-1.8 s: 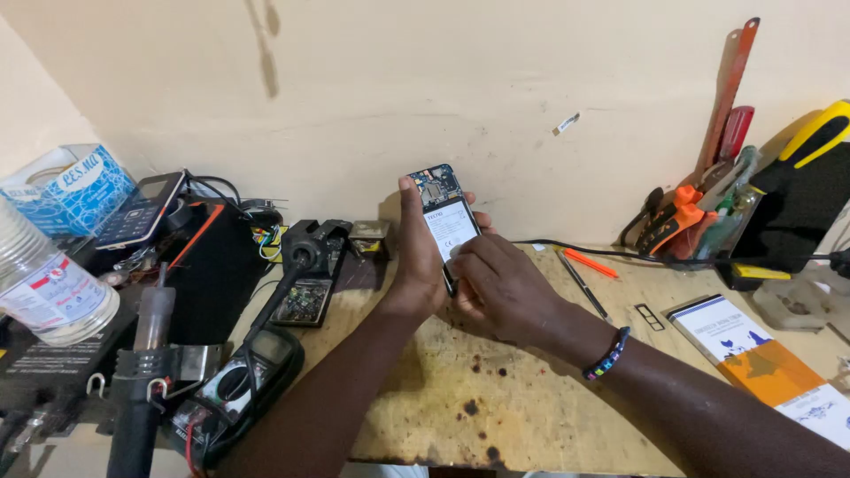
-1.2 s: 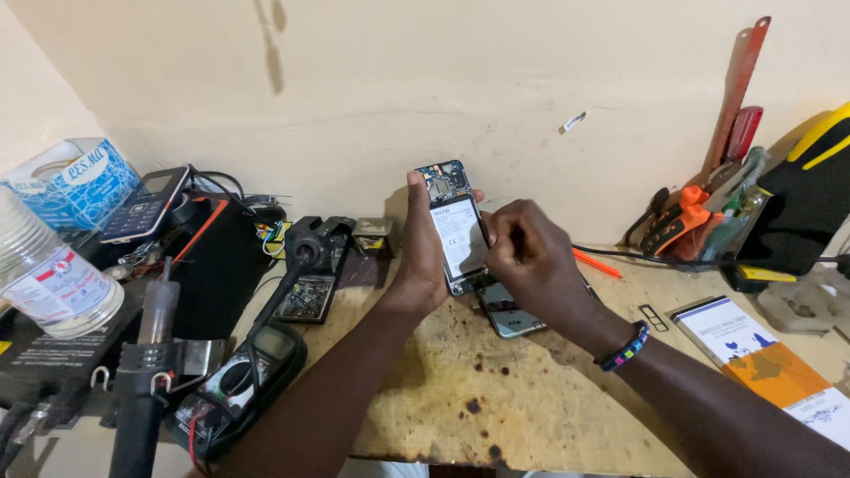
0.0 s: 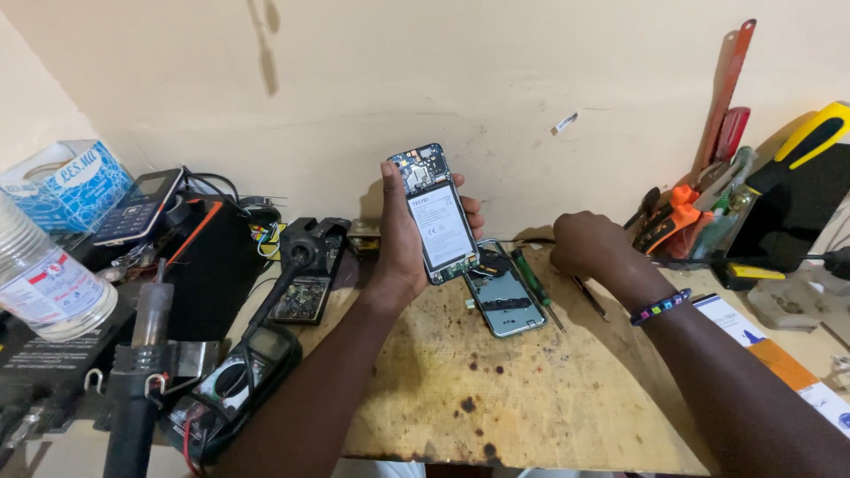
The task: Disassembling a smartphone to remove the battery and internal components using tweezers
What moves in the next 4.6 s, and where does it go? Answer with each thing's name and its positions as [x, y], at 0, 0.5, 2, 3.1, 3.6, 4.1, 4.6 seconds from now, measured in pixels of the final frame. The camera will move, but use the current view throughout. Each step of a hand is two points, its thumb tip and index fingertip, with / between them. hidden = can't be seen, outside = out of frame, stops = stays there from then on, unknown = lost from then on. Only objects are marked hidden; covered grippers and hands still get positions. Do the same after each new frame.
opened smartphone chassis: [434, 214] [434, 213] [417, 196] [411, 199] [429, 205] [418, 200] [407, 197]
white-labelled phone battery: [440, 226] [440, 223] [437, 204] [431, 205] [445, 216] [436, 210] [423, 203]
metal tweezers: [587, 293] [538, 213] [519, 214] [518, 222] [522, 234] [508, 249] [493, 268]
left hand: [381, 169]/[464, 177] [376, 172]/[457, 178] [402, 171]/[411, 159] [399, 166]/[415, 161] [427, 169]/[438, 167] [409, 163]/[426, 164] [386, 156]/[413, 162]
right hand: [557, 249]/[568, 258] [543, 189]/[535, 182] [496, 216]/[505, 209] [491, 225]/[498, 222] [487, 247]/[494, 239] [474, 252]/[476, 245] [462, 267]/[464, 270]

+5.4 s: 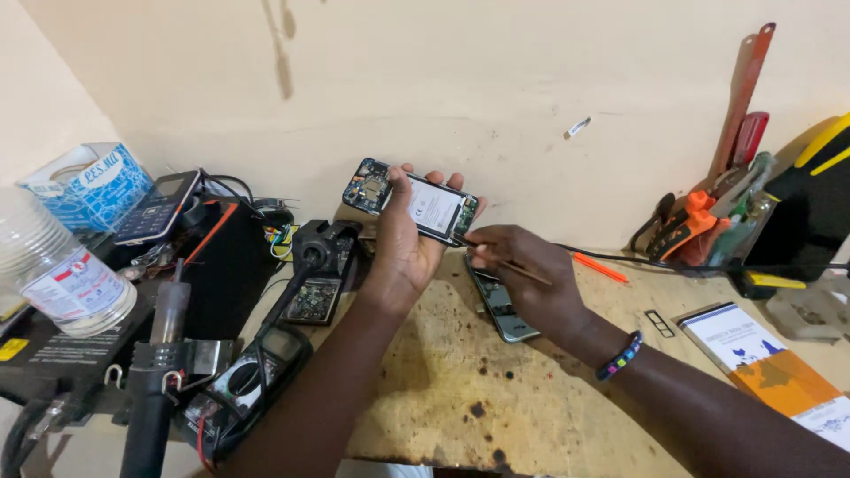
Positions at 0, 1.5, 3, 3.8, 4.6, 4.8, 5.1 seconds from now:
opened smartphone chassis: [410, 202] [495, 266] [479, 239] [490, 246] [488, 239] [494, 242] [498, 246]
white-labelled phone battery: [430, 207] [502, 249] [480, 232] [493, 239] [489, 235] [496, 238] [500, 242]
metal tweezers: [509, 264] [577, 174] [541, 205] [580, 160] [555, 196] [580, 164] [575, 159]
left hand: [392, 170]/[411, 167] [508, 231]/[529, 245] [443, 186]/[518, 218] [472, 193]/[523, 237] [465, 204]/[510, 243] [476, 202]/[518, 246] [477, 201]/[527, 243]
right hand: [479, 252]/[472, 246] [534, 188]/[524, 193] [516, 195]/[511, 195] [535, 187]/[540, 180] [528, 189]/[519, 204] [537, 188]/[538, 186] [538, 193]/[539, 185]

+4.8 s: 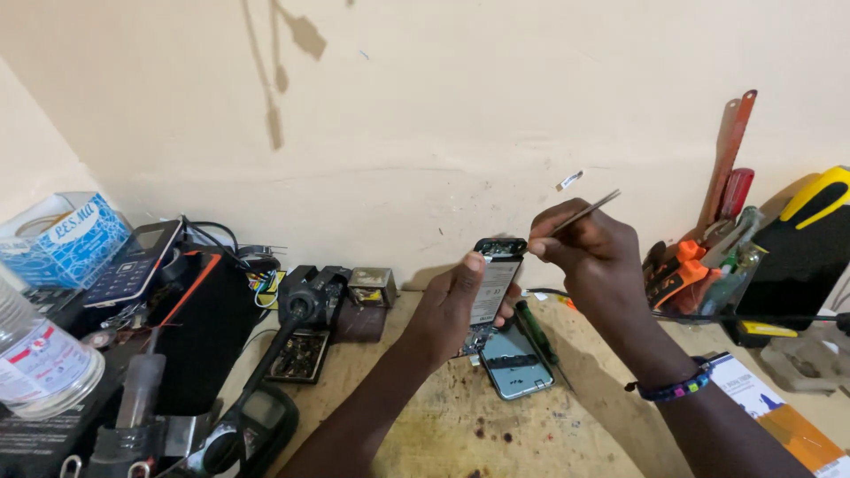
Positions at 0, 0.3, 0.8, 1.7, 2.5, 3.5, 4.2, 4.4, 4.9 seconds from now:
opened smartphone chassis: [490, 295] [495, 299] [493, 298] [480, 296] [462, 283] [433, 265] [431, 273] [430, 275] [420, 261]
white-labelled phone battery: [493, 291] [515, 291] [510, 295] [501, 299] [464, 288] [526, 274] [494, 287] [483, 292] [480, 315]
metal tweezers: [575, 218] [572, 211] [573, 206] [547, 237] [517, 248] [556, 226] [514, 245] [482, 272] [476, 283]
left hand: [472, 255]/[514, 298] [473, 254]/[523, 294] [467, 250]/[527, 287] [448, 238]/[518, 276] [418, 230]/[490, 244] [388, 217]/[455, 228] [477, 262]/[461, 255] [466, 257]/[453, 255] [445, 250]/[440, 252]
right hand: [532, 240]/[534, 238] [533, 243]/[534, 235] [534, 237]/[537, 224] [525, 243]/[521, 244] [497, 259]/[485, 255] [522, 236]/[530, 226] [486, 272]/[497, 234] [476, 304]/[483, 254] [485, 333]/[475, 288]

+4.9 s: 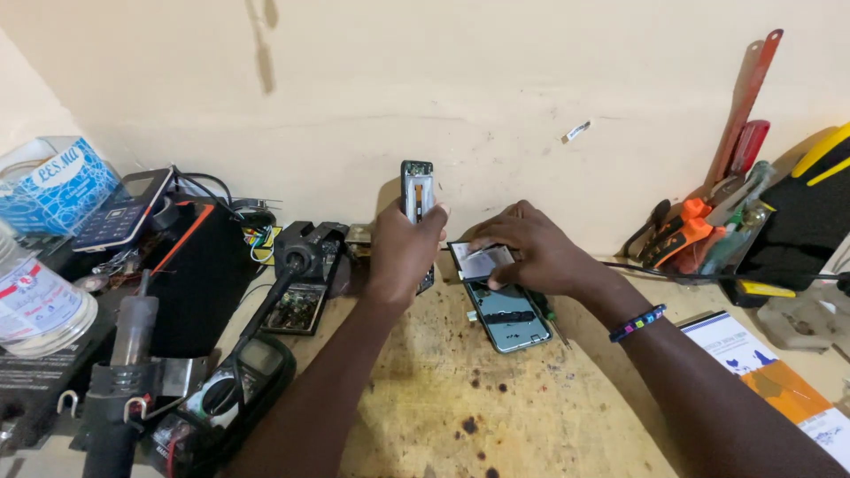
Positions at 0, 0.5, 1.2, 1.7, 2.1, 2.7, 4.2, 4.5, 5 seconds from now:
opened smartphone chassis: [418, 220] [433, 224] [432, 228] [451, 228] [457, 232] [471, 254] [457, 260] [462, 241] [460, 252]
metal tweezers: [475, 240] [476, 248] [536, 244] [545, 251] [548, 255] [569, 275] hidden hidden hidden
green-handled screwdriver: [549, 311] [555, 303] [561, 294] [593, 298] [587, 273] stops
left hand: [444, 209]/[439, 212] [452, 217]/[453, 216] [454, 209]/[454, 201] [399, 168]/[488, 188] [405, 172]/[496, 192] [428, 179]/[511, 237] [407, 164]/[421, 183] [413, 150]/[428, 157] [408, 162]/[424, 167]
right hand: [483, 295]/[474, 250] [489, 293]/[476, 260] [558, 264]/[552, 256] [578, 270]/[576, 271] [583, 271]/[576, 270] [534, 179]/[524, 190] [472, 227]/[474, 221] [474, 212]/[474, 204] [480, 220]/[483, 218]

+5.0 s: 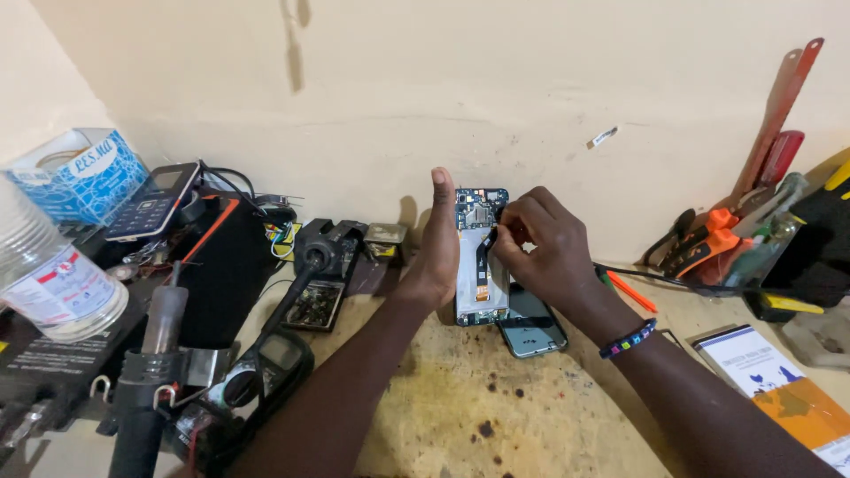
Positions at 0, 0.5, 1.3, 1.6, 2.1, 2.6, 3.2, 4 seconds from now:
opened smartphone chassis: [481, 256] [478, 254] [482, 258] [477, 254] [483, 260] [474, 252] [481, 256] [463, 241]
left hand: [434, 165]/[445, 170] [437, 165]/[449, 171] [442, 167]/[452, 171] [425, 162]/[437, 172] [440, 161]/[447, 174] [433, 147]/[438, 170] [448, 167]/[455, 172] [419, 170]/[494, 189]

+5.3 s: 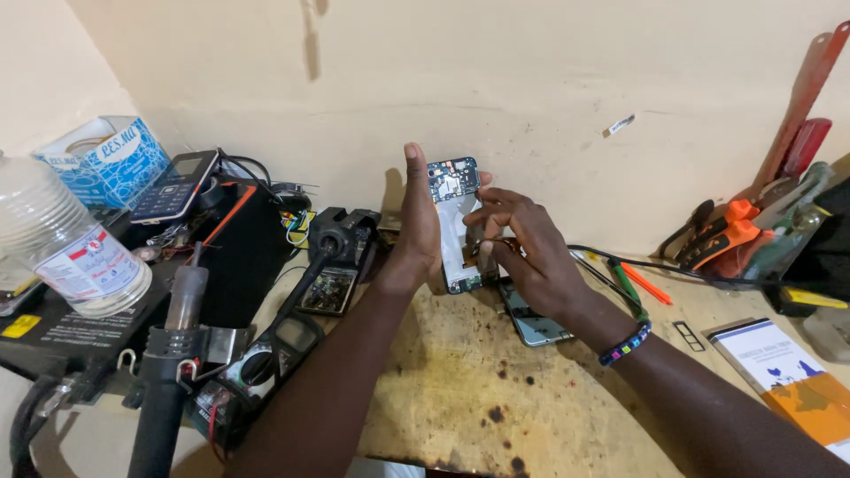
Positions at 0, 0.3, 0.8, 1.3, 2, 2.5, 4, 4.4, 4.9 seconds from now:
opened smartphone chassis: [460, 224] [460, 222] [461, 222] [448, 211] [452, 212] [457, 215] [480, 215] [473, 219] [481, 224]
left hand: [410, 157]/[486, 172] [410, 154]/[485, 171] [399, 145]/[499, 171] [373, 141]/[482, 160] [380, 142]/[485, 164] [391, 143]/[487, 166] [502, 231]/[505, 157] [506, 242]/[487, 167] [515, 248]/[506, 171]
right hand: [481, 241]/[485, 233] [482, 241]/[485, 233] [492, 229]/[496, 224] [479, 252]/[484, 240] [486, 248]/[496, 240] [495, 232]/[485, 223] [473, 261]/[486, 211] [511, 212]/[506, 207] [503, 222]/[503, 170]

